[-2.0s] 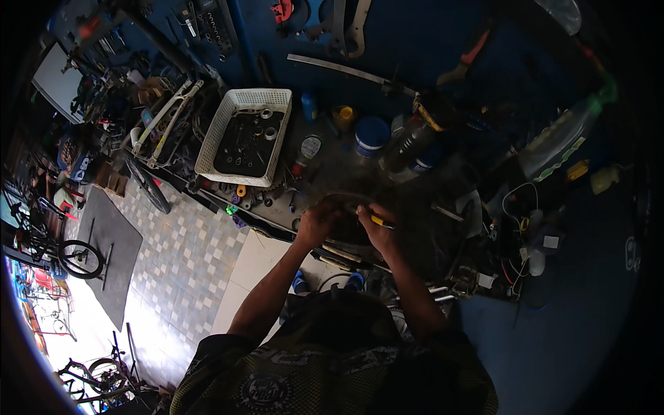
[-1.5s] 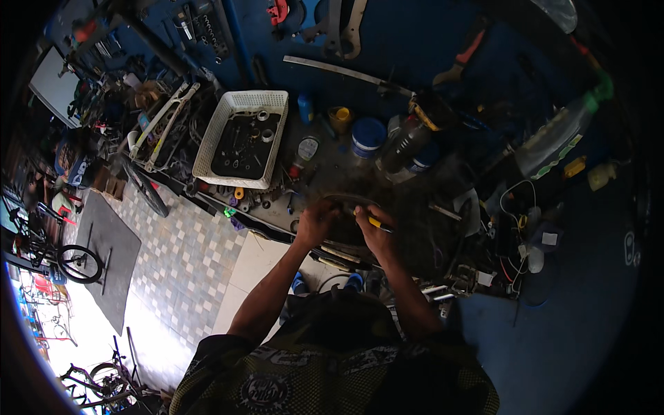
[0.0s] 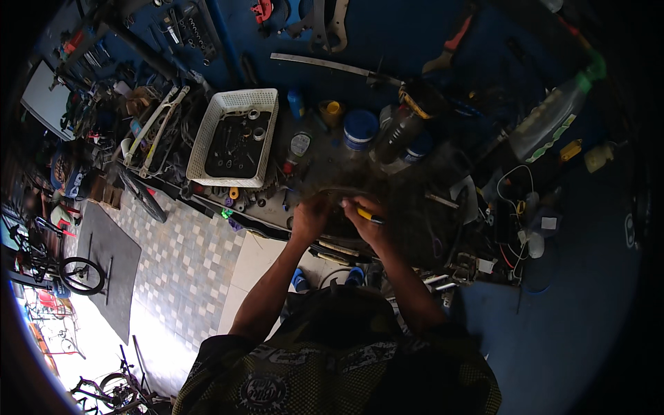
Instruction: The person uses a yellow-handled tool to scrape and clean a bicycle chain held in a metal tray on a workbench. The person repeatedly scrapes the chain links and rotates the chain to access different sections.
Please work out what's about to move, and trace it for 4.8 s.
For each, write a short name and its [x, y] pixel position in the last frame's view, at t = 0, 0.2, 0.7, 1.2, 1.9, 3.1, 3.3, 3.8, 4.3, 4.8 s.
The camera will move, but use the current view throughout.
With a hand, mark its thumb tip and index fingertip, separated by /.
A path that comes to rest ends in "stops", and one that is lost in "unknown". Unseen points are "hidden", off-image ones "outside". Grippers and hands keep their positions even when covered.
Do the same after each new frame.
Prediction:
yellow-handled brush: [362, 212] [361, 214] [363, 213] [369, 218] [370, 209] [372, 209] [372, 212] [366, 232] [371, 202] [366, 205]
right hand: [345, 206]/[349, 203] [344, 205]/[349, 205] [346, 202]/[351, 209] [352, 215]/[353, 210] [352, 201]/[357, 206] [357, 197]/[358, 201] [356, 199]/[358, 203] [355, 228]/[360, 225] [354, 191]/[360, 201] [352, 195]/[360, 204]

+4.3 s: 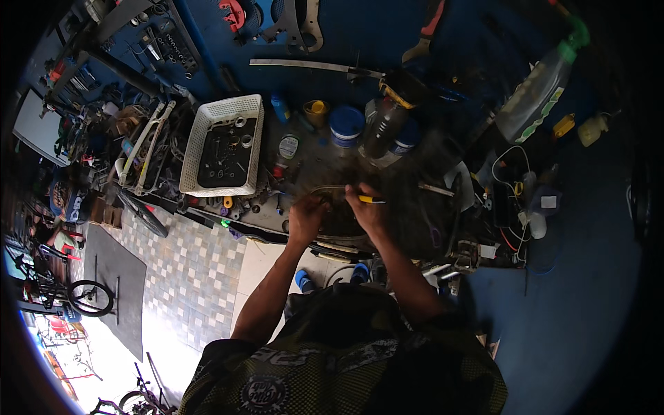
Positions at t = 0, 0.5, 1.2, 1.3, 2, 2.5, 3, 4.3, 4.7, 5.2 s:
yellow-handled brush: [363, 198] [359, 201] [359, 203] [359, 202] [367, 208] [371, 214] [356, 215] [367, 218] [352, 219] [347, 224]
right hand: [345, 188]/[352, 198] [343, 193]/[353, 201] [341, 192]/[346, 196] [341, 193]/[349, 199] [351, 204]/[354, 208] [348, 209]/[352, 208] [338, 208]/[340, 201] [347, 216]/[352, 211] [336, 211]/[339, 203] [337, 213]/[340, 207]

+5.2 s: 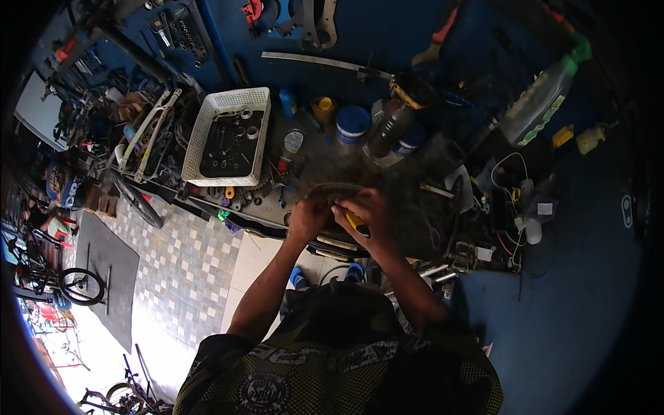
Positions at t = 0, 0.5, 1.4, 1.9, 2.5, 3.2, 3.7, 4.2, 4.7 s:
yellow-handled brush: [351, 219] [364, 222] [364, 211] [371, 222] [355, 223] [370, 207] [392, 214] [407, 234] [411, 226]
left hand: [328, 208]/[323, 205] [330, 207]/[324, 204] [328, 207]/[321, 200] [326, 206]/[326, 196] [319, 202]/[322, 196] [321, 202]/[324, 201] [335, 197]/[336, 187] [323, 184]/[324, 172] [249, 159]/[247, 155]
right hand: [341, 208]/[344, 202] [351, 219]/[356, 214] [342, 207]/[344, 199] [357, 218]/[364, 213] [342, 215]/[344, 209] [352, 202]/[355, 199] [375, 205]/[377, 212] [392, 223]/[394, 233] [397, 213]/[397, 220]

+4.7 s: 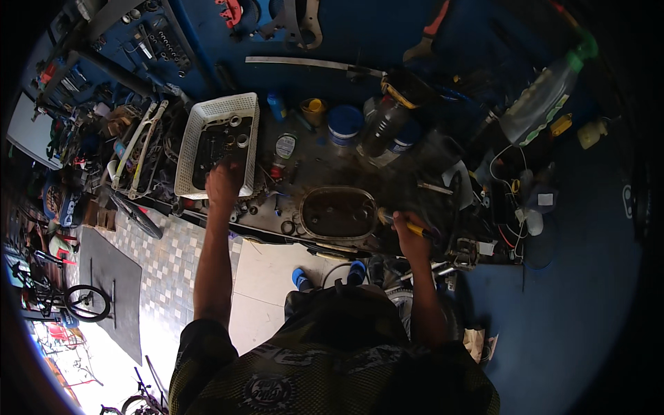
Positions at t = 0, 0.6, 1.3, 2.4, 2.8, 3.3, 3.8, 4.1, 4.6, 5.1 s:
yellow-handled brush: [411, 226] [423, 227] [361, 222] [364, 209] [358, 223] [353, 231] [352, 234] [359, 227] [363, 231] [360, 210]
small dark metal bike part: hidden hidden [325, 216] [332, 204] [325, 213] [325, 218] [325, 222] [326, 221] [321, 215] [326, 208]
left hand: [241, 168]/[239, 164] [361, 205]/[362, 196] [324, 205]/[324, 196] [327, 202]/[327, 195] [322, 205]/[324, 200] [322, 212]/[326, 206] [321, 214]/[328, 209] [321, 211]/[327, 208] [322, 210]/[326, 199] [323, 209]/[324, 199]
right hand: [395, 214]/[396, 221] [405, 212]/[404, 217] [347, 220]/[354, 220] [346, 201]/[354, 211] [342, 219]/[347, 213] [344, 223]/[347, 216] [343, 230]/[345, 221] [347, 229]/[350, 221] [353, 229]/[357, 223] [342, 202]/[349, 206]

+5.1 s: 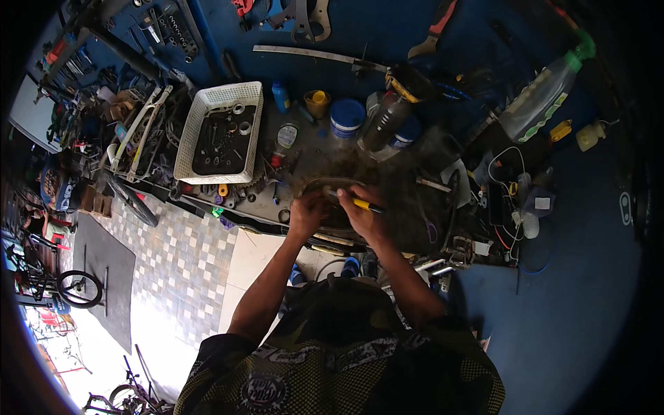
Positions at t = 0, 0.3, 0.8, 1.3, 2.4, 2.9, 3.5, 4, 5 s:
yellow-handled brush: [358, 202] [362, 204] [362, 214] [356, 206] [359, 213] [354, 215] [352, 222] [365, 211] [343, 214]
left hand: [321, 199]/[323, 191] [319, 195]/[321, 186] [318, 196]/[323, 190] [319, 204]/[323, 195] [314, 194]/[315, 183] [313, 200]/[313, 193] [316, 196]/[318, 195] [318, 202]/[320, 186] [317, 205]/[317, 205]
right hand: [341, 193]/[348, 198] [344, 191]/[346, 202] [348, 212]/[353, 209] [337, 203]/[341, 200] [345, 210]/[352, 211] [337, 211]/[342, 207] [338, 218]/[342, 211] [346, 211]/[352, 207] [329, 206]/[334, 204]

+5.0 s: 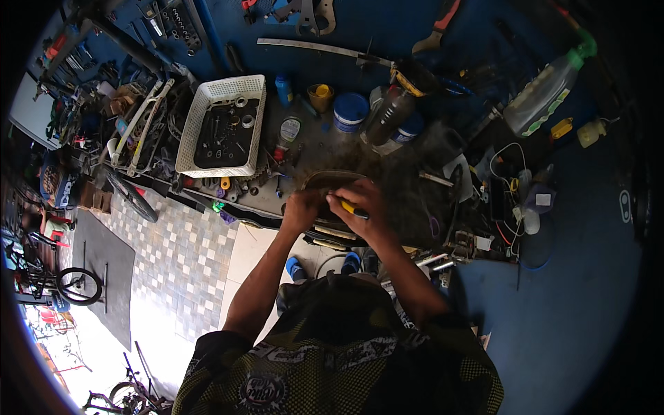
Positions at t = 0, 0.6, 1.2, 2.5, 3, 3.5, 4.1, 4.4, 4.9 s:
yellow-handled brush: [347, 206] [352, 194] [351, 194] [360, 194] [363, 195] [372, 199] [371, 200] [372, 197] [360, 204]
small dark metal bike part: [323, 197] [327, 196] [326, 196] [324, 191] [328, 190] [321, 192] [323, 186] [326, 184] [318, 189]
left hand: [320, 199]/[319, 198] [323, 195]/[324, 191] [325, 197]/[325, 192] [319, 195]/[320, 191] [326, 195]/[327, 189] [322, 193]/[323, 184] [325, 184]/[320, 176] [324, 184]/[320, 177] [318, 187]/[314, 182]
right hand: [333, 199]/[338, 197] [339, 187]/[348, 188] [341, 183]/[351, 188] [337, 190]/[346, 185] [348, 188]/[356, 188] [352, 197]/[358, 199] [353, 185]/[354, 196] [352, 185]/[353, 194] [342, 203]/[347, 201]

